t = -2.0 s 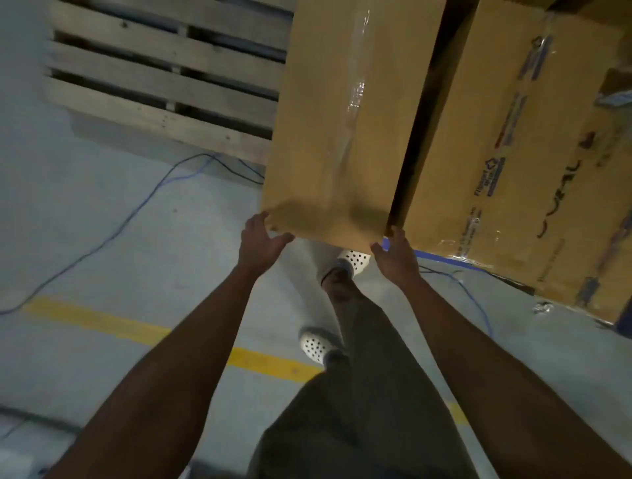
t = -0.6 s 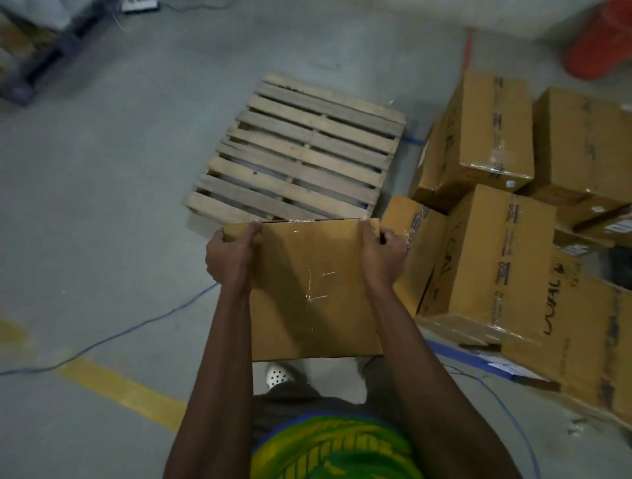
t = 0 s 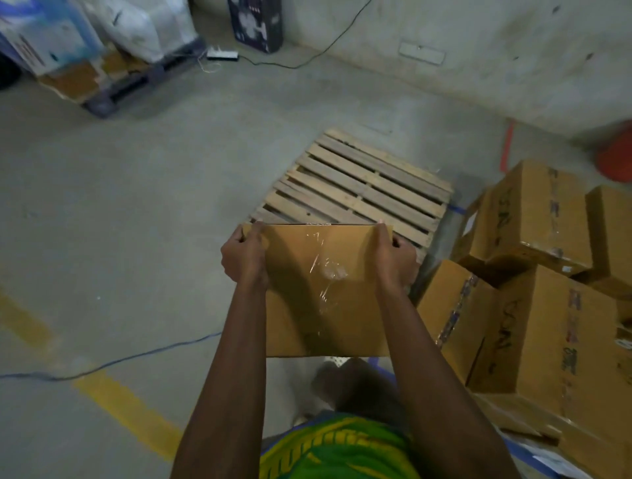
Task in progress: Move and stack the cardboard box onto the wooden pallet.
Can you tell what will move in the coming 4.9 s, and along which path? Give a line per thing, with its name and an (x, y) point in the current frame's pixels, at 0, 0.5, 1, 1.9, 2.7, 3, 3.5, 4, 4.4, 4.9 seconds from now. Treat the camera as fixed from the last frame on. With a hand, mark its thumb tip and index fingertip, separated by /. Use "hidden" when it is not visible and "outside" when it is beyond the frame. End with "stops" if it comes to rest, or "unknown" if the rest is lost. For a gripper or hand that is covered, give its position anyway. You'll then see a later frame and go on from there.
plain cardboard box with clear tape: (321, 289) (267, 186) (210, 127) (260, 58) (323, 51) (317, 93) (316, 99) (311, 95) (313, 97) (317, 94)
left hand: (260, 220)/(253, 226) (230, 147)/(227, 152) (208, 97)/(200, 99) (259, 55)/(257, 59) (298, 99)/(301, 97) (289, 139)/(292, 139) (296, 141)/(295, 139) (293, 135)/(290, 140) (304, 120)/(307, 121) (307, 109)/(310, 113)
right hand: (382, 222)/(383, 233) (316, 144)/(325, 158) (280, 121)/(295, 141) (311, 75)/(325, 92) (334, 119)/(342, 129) (320, 160)/(330, 171) (320, 161)/(335, 171) (311, 154)/(329, 167) (325, 131)/(341, 146) (336, 125)/(349, 141)

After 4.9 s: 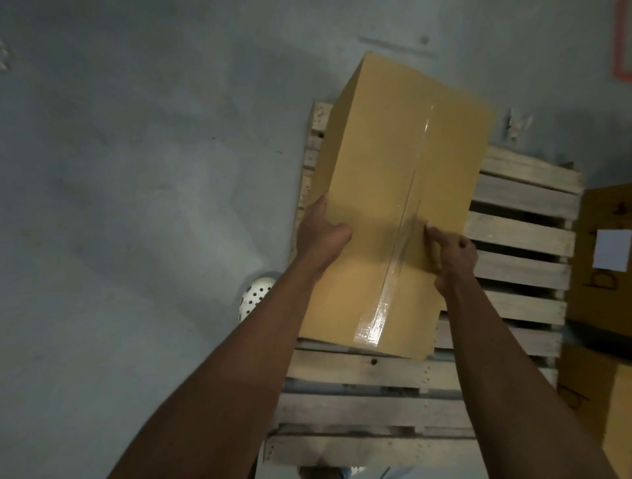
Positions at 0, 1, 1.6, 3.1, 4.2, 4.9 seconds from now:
plain cardboard box with clear tape: (395, 207) (392, 196) (391, 193) (370, 234) stops
left hand: (348, 235)/(330, 197) (331, 241)/(323, 193) (322, 240)/(321, 194) outside outside outside
right hand: (426, 224)/(452, 235) (423, 210)/(452, 213) (425, 225)/(454, 231) outside outside outside

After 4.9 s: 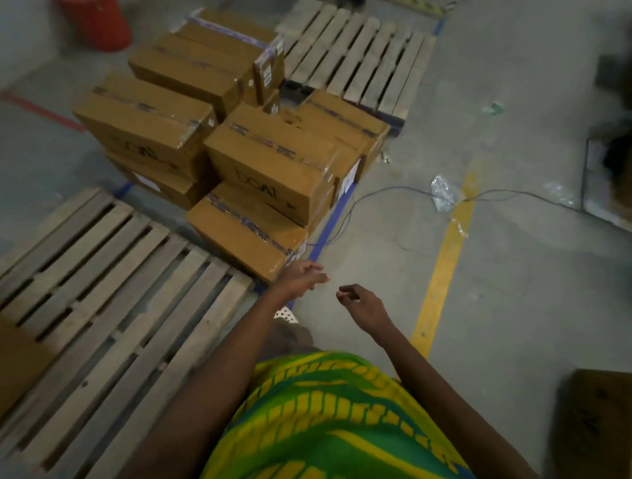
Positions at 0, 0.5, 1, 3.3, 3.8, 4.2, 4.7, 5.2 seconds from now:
cardboard box with printed Flipkart tape: (272, 163) (272, 163) (272, 163) (264, 443) outside outside outside (50, 441)
left hand: (330, 274)/(324, 268) (316, 184)/(312, 184) (303, 168)/(302, 172) outside outside outside outside outside
right hand: (338, 294)/(339, 293) (333, 199)/(334, 208) (327, 147)/(329, 154) unknown

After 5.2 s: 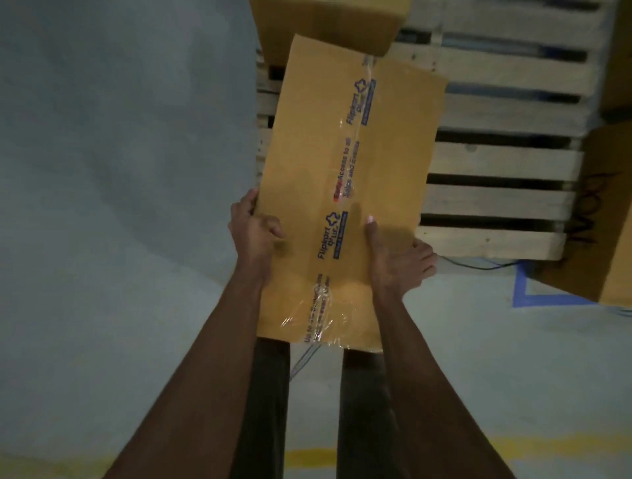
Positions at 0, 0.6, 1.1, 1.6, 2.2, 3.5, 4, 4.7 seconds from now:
cardboard box with printed Flipkart tape: (346, 196) (329, 199) (330, 204) (328, 163) (324, 160) (325, 143) (329, 143) (299, 137)
left hand: (280, 231)/(264, 192) (287, 214)/(275, 183) (301, 206)/(279, 178) (291, 169)/(280, 139) (287, 162)/(269, 143) (284, 144)/(280, 121) (278, 237)/(264, 211) (241, 254)/(245, 257)
right hand: (369, 219)/(415, 243) (349, 208)/(402, 208) (373, 182)/(411, 191) (371, 138)/(410, 142) (361, 140)/(397, 139) (364, 121)/(401, 124) (340, 222)/(387, 194) (244, 198)/(240, 160)

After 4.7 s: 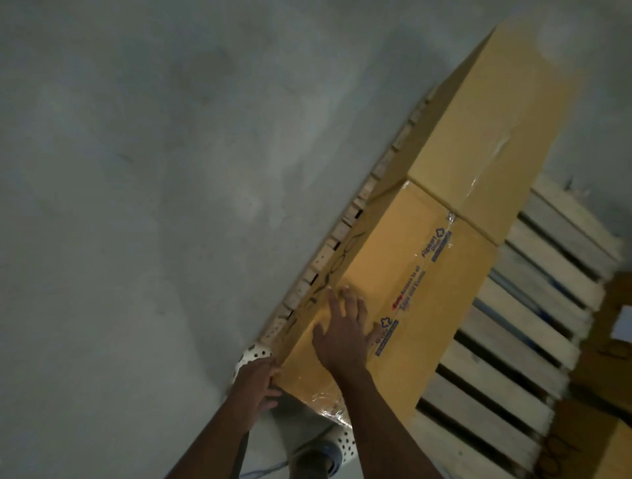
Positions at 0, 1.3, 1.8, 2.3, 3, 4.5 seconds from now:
cardboard box with printed Flipkart tape: (390, 301) (392, 297) (394, 296) (395, 294) (354, 347) (308, 371)
left hand: (277, 365)/(275, 367) (282, 393)/(273, 369) unknown

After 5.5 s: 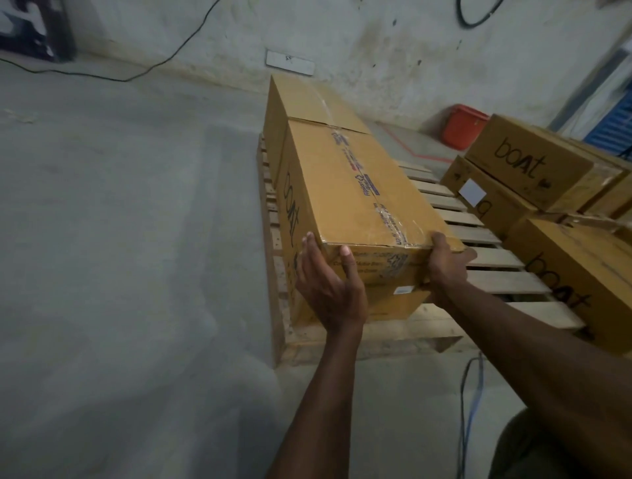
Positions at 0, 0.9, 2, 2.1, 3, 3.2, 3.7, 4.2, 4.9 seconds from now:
cardboard box with printed Flipkart tape: (360, 212) (356, 209) (351, 209) (354, 210) (355, 197) stops
left hand: (341, 248)/(310, 234) (333, 240)/(299, 225) (307, 245)/(301, 225) (308, 246)/(302, 225) (274, 261)/(267, 250) (235, 268)/(243, 268) outside outside outside
right hand: (435, 231)/(459, 247) (425, 228)/(451, 245) (406, 218)/(435, 223) (406, 218)/(434, 224) (280, 263)/(288, 227) (226, 264)/(242, 242) outside outside (279, 6)/(284, 24)

